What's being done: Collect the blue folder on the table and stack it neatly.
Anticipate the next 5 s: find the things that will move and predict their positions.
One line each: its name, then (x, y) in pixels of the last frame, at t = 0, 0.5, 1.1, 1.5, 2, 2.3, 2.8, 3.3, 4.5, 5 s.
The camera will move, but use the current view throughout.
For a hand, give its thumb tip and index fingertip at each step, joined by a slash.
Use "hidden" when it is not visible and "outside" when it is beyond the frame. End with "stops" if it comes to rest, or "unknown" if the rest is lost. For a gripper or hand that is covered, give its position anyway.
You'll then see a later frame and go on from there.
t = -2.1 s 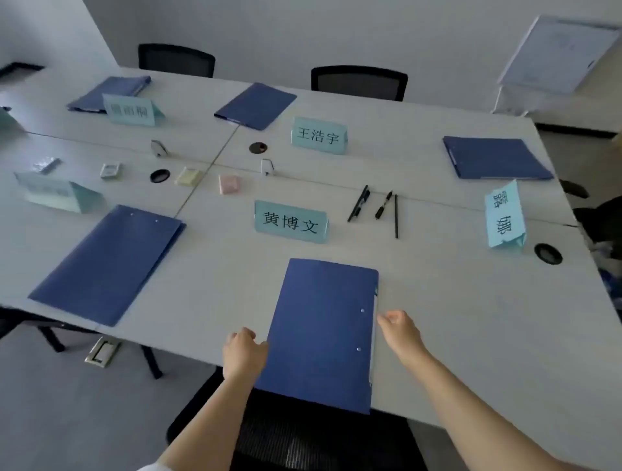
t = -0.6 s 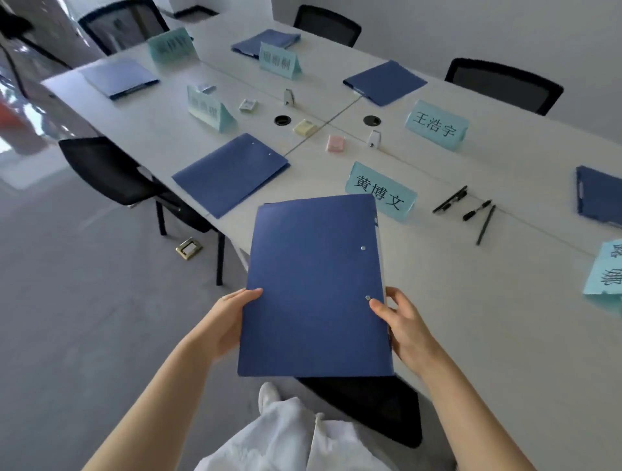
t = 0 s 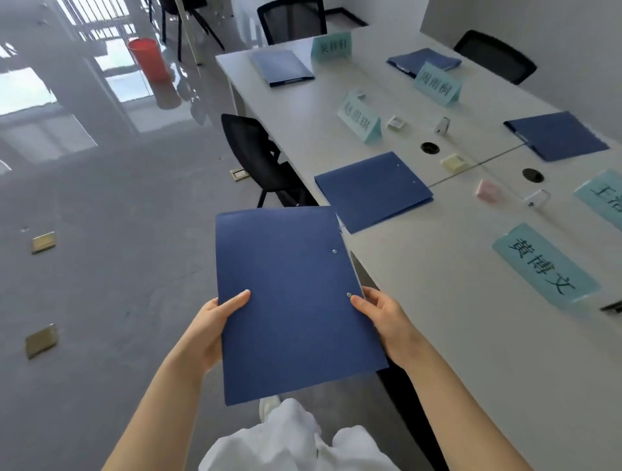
blue folder: (294, 301) (219, 227) (240, 158) (243, 147) (237, 145) (234, 144) (218, 139) (137, 155) hidden hidden
blue folder: (374, 190) (374, 190) (374, 190) (357, 198) (355, 200) (356, 196) (310, 147) (209, 152) (176, 92) (151, 67)
left hand: (253, 293)/(261, 295) (190, 218)/(201, 223) (223, 153)/(227, 162) (228, 138)/(231, 148) (224, 134)/(227, 144) (220, 127)/(222, 140) (198, 117)/(206, 135) (163, 124)/(171, 138) (141, 66)/(145, 71) (119, 41)/(124, 48)
right hand: (349, 296)/(343, 293) (300, 240)/(298, 239) (326, 214)/(345, 207) (323, 214)/(334, 213) (336, 216)/(340, 227) (334, 211)/(343, 210) (295, 165)/(302, 164) (236, 156)/(234, 146) (203, 72)/(205, 79) (170, 48)/(177, 53)

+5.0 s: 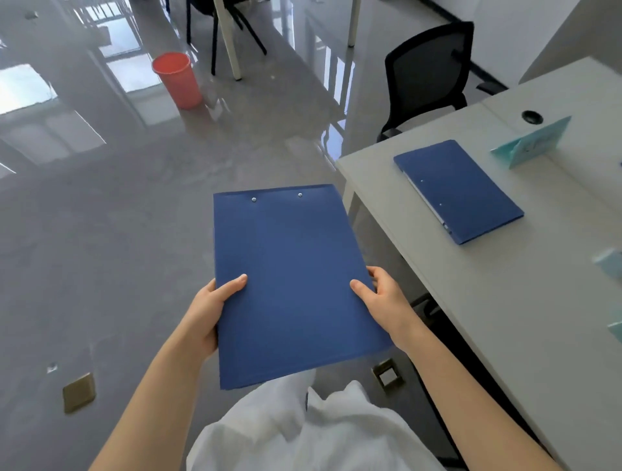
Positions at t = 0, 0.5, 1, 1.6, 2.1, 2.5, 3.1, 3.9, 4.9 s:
blue folder: (294, 284) (287, 186) (319, 90) (316, 39) (327, 32) (328, 29) (326, 25) hidden hidden
blue folder: (458, 190) (458, 190) (461, 183) (424, 175) (415, 169) (422, 161) (393, 42) (340, 13) outside
left hand: (249, 276)/(251, 273) (254, 167)/(257, 166) (296, 77)/(297, 80) (302, 24)/(305, 29) (317, 15)/(319, 22) (318, 11)/(321, 15) outside/(320, 9) outside outside
right hand: (352, 276)/(355, 269) (335, 193)/(334, 199) (402, 135)/(400, 147) (366, 123)/(380, 129) (366, 119)/(353, 131) (381, 106)/(376, 114) (362, 14)/(364, 27) outside outside

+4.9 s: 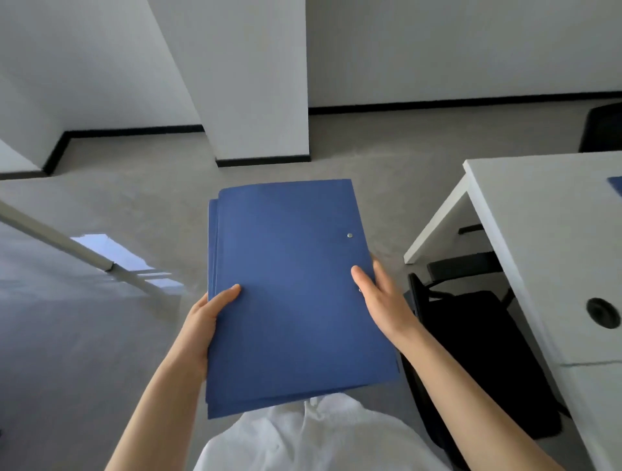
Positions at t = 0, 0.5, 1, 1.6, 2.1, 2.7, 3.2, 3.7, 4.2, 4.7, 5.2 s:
blue folder: (296, 291) (307, 159) (374, 96) (465, 53) (540, 32) (611, 42) outside outside outside outside outside
blue folder: (616, 185) (616, 185) (616, 185) (616, 185) (616, 185) outside outside outside outside outside outside
left hand: (244, 288)/(248, 287) (272, 138)/(274, 146) (351, 75)/(352, 83) (451, 32)/(449, 39) (538, 6)/(533, 16) (621, 15)/(605, 33) outside outside outside outside outside
right hand: (352, 268)/(344, 250) (352, 152)/(347, 160) (412, 102)/(410, 104) (504, 57)/(498, 61) (572, 48)/(562, 58) outside (590, 138)/(597, 153) (576, 144)/(575, 147) (599, 135)/(599, 147) outside outside

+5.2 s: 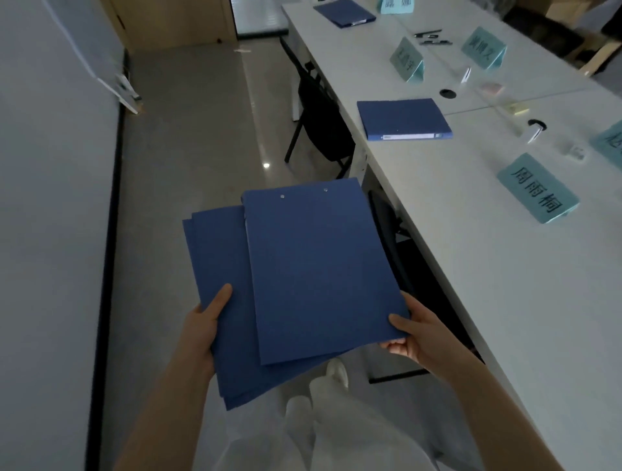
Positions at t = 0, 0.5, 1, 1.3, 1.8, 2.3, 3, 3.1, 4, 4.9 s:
blue folder: (321, 270) (270, 228) (278, 168) (260, 132) (268, 80) (281, 58) (288, 57) (288, 56) (288, 51) hidden
blue folder: (403, 119) (403, 119) (403, 119) (403, 119) (403, 119) (402, 118) (385, 127) (385, 126) (358, 42) (232, 30)
left hand: (232, 284)/(236, 292) (228, 220)/(228, 227) (242, 146)/(246, 150) (230, 107)/(233, 113) (247, 57)/(250, 62) (268, 40)/(268, 43) (275, 32)/(278, 39) (275, 32)/(277, 38) (279, 27)/(281, 33) (210, 4)/(214, 14)
right hand: (381, 314)/(377, 292) (334, 233)/(331, 222) (307, 134)/(314, 148) (284, 106)/(297, 111) (327, 83)/(320, 88) (361, 122)/(366, 126) (359, 139)/(357, 137) (356, 138)/(357, 136) (349, 53)/(343, 48) (264, 13)/(266, 34)

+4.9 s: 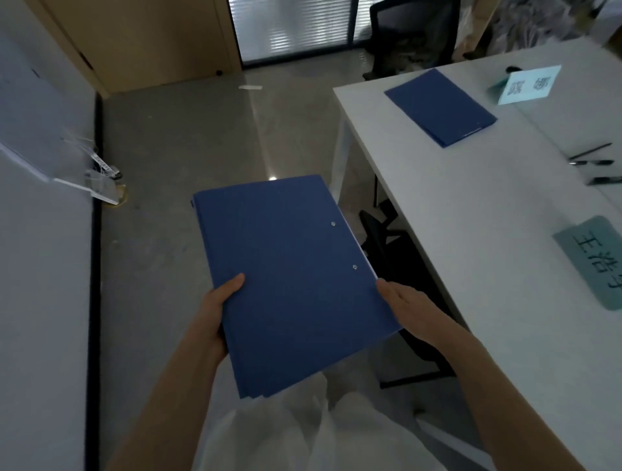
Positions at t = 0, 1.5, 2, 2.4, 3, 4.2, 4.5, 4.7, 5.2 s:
blue folder: (292, 282) (252, 45) (291, 15) outside outside outside outside outside outside
blue folder: (440, 107) (440, 107) (440, 107) (438, 107) (404, 96) (404, 53) (394, 8) outside outside
left hand: (250, 275)/(255, 274) (228, 16)/(233, 27) outside outside outside outside outside outside outside
right hand: (376, 280)/(368, 295) (281, 31)/(288, 48) (343, 30)/(338, 45) (386, 75)/(405, 82) (356, 66)/(374, 70) (370, 17)/(381, 24) outside outside outside

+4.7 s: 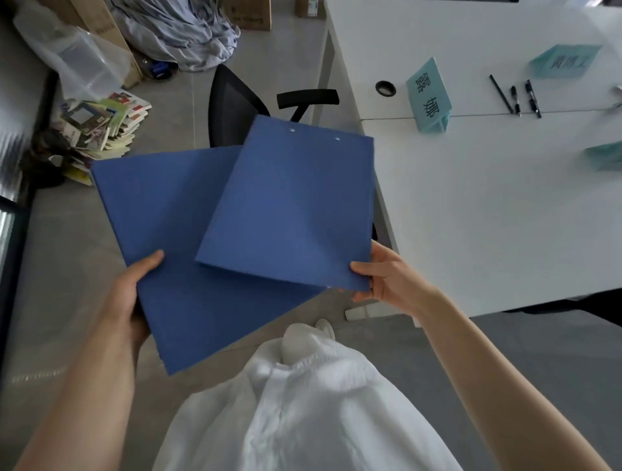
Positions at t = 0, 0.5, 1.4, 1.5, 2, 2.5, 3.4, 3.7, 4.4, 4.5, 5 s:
blue folder: (180, 253) (113, 127) hidden hidden hidden hidden hidden hidden hidden hidden hidden
blue folder: (296, 204) (222, 175) (164, 67) (165, 62) (191, 34) outside outside outside outside outside outside
left hand: (167, 250)/(186, 250) (142, 157)/(163, 159) (85, 14)/(104, 23) (87, 2)/(102, 9) outside outside outside outside outside outside outside
right hand: (348, 269)/(336, 242) (296, 208)/(283, 196) (184, 43)/(192, 69) (180, 47)/(188, 65) (197, 11)/(212, 33) outside outside outside outside outside outside

